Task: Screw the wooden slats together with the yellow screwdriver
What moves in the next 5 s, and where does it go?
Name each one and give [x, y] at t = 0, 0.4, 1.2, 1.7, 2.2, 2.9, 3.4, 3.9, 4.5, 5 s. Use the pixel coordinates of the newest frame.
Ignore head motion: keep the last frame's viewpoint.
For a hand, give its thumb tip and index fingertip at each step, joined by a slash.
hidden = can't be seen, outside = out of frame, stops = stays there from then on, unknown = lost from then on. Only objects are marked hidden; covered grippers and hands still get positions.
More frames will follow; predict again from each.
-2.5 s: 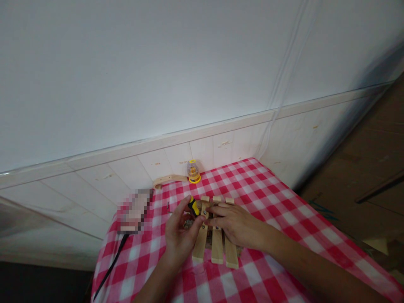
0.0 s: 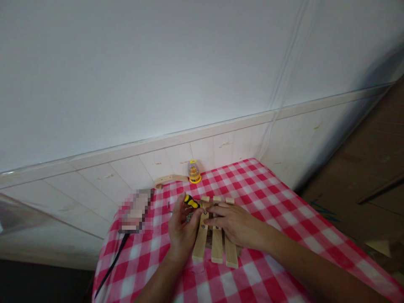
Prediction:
yellow and black screwdriver: [193, 203] [194, 203] [193, 204] [188, 203] [193, 206] [197, 210] [197, 206] [190, 202] [194, 203] [200, 197]
left hand: [200, 206]/[184, 193] [199, 207]/[188, 193] [198, 207]/[187, 188] [199, 209]/[181, 190] [202, 211]/[187, 195] [202, 214]/[194, 199] [199, 213]/[193, 191] [197, 204]/[182, 187] [200, 206]/[190, 192] [205, 203]/[199, 185]

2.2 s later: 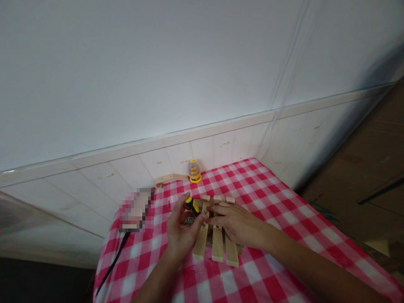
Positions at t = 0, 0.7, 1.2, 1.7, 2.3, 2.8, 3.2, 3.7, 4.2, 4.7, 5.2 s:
yellow and black screwdriver: [193, 205] [198, 209] [198, 205] [190, 201] [194, 202] [201, 196] stops
left hand: [203, 211]/[188, 195] [203, 213]/[195, 198] [199, 213]/[193, 190] [197, 204]/[183, 187] [200, 205]/[190, 192] [205, 202]/[199, 185] [203, 204]/[195, 188] [202, 202]/[196, 185] [201, 203]/[194, 184] [204, 203]/[197, 184] [201, 202]/[193, 181]

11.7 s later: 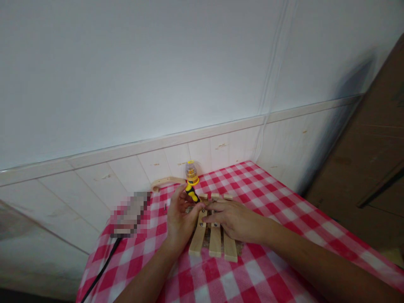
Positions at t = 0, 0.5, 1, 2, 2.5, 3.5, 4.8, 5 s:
yellow and black screwdriver: [193, 194] [195, 194] [194, 195] [194, 201] [195, 202] [193, 200] [195, 203] [196, 204]
left hand: [201, 201]/[186, 186] [200, 201]/[188, 182] [199, 201]/[187, 180] [202, 206]/[190, 187] [203, 207]/[189, 191] [198, 206]/[191, 188] [201, 208]/[191, 191] [201, 208]/[193, 192]

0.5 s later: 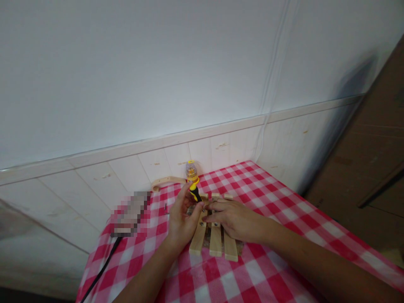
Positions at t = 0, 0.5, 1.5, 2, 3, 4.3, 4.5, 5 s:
yellow and black screwdriver: [196, 194] [194, 195] [195, 200] [196, 201] [194, 200] [196, 203] stops
left hand: [201, 201]/[189, 181] [199, 201]/[188, 180] [203, 205]/[190, 187] [204, 207]/[190, 190] [198, 206]/[191, 188] [201, 207]/[192, 191] stops

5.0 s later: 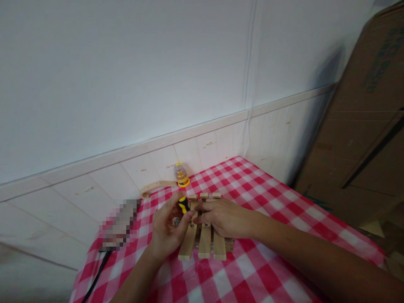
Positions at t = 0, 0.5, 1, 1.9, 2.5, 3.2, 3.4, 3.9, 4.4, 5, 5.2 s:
yellow and black screwdriver: [184, 205] [182, 205] [178, 200] [180, 202] [185, 206] [183, 202] [176, 196] [181, 197] stops
left hand: [189, 209]/[182, 194] [187, 208]/[180, 192] [188, 202]/[173, 189] [188, 202]/[175, 192] [189, 210]/[180, 196] [187, 207]/[178, 188] [185, 199]/[168, 185] [189, 200]/[175, 187] [188, 203]/[177, 187] stops

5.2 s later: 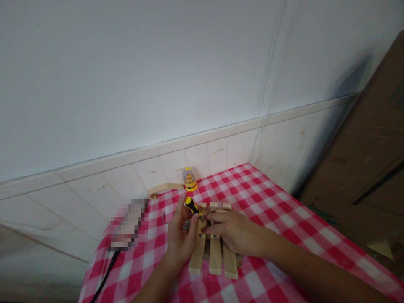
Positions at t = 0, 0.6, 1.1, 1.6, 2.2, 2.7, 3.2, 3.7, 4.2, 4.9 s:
yellow and black screwdriver: [192, 206] [186, 204] [188, 205] [192, 206] [193, 206] [191, 208] [194, 211] [195, 213] [197, 213] [192, 213]
left hand: [195, 212]/[184, 192] [196, 207]/[176, 191] [198, 210]/[183, 194] [198, 212]/[185, 193] [197, 211]/[183, 190] [200, 214]/[185, 193] [202, 218]/[191, 199] [201, 218]/[193, 201] [199, 219]/[197, 202] [199, 221]/[190, 199]

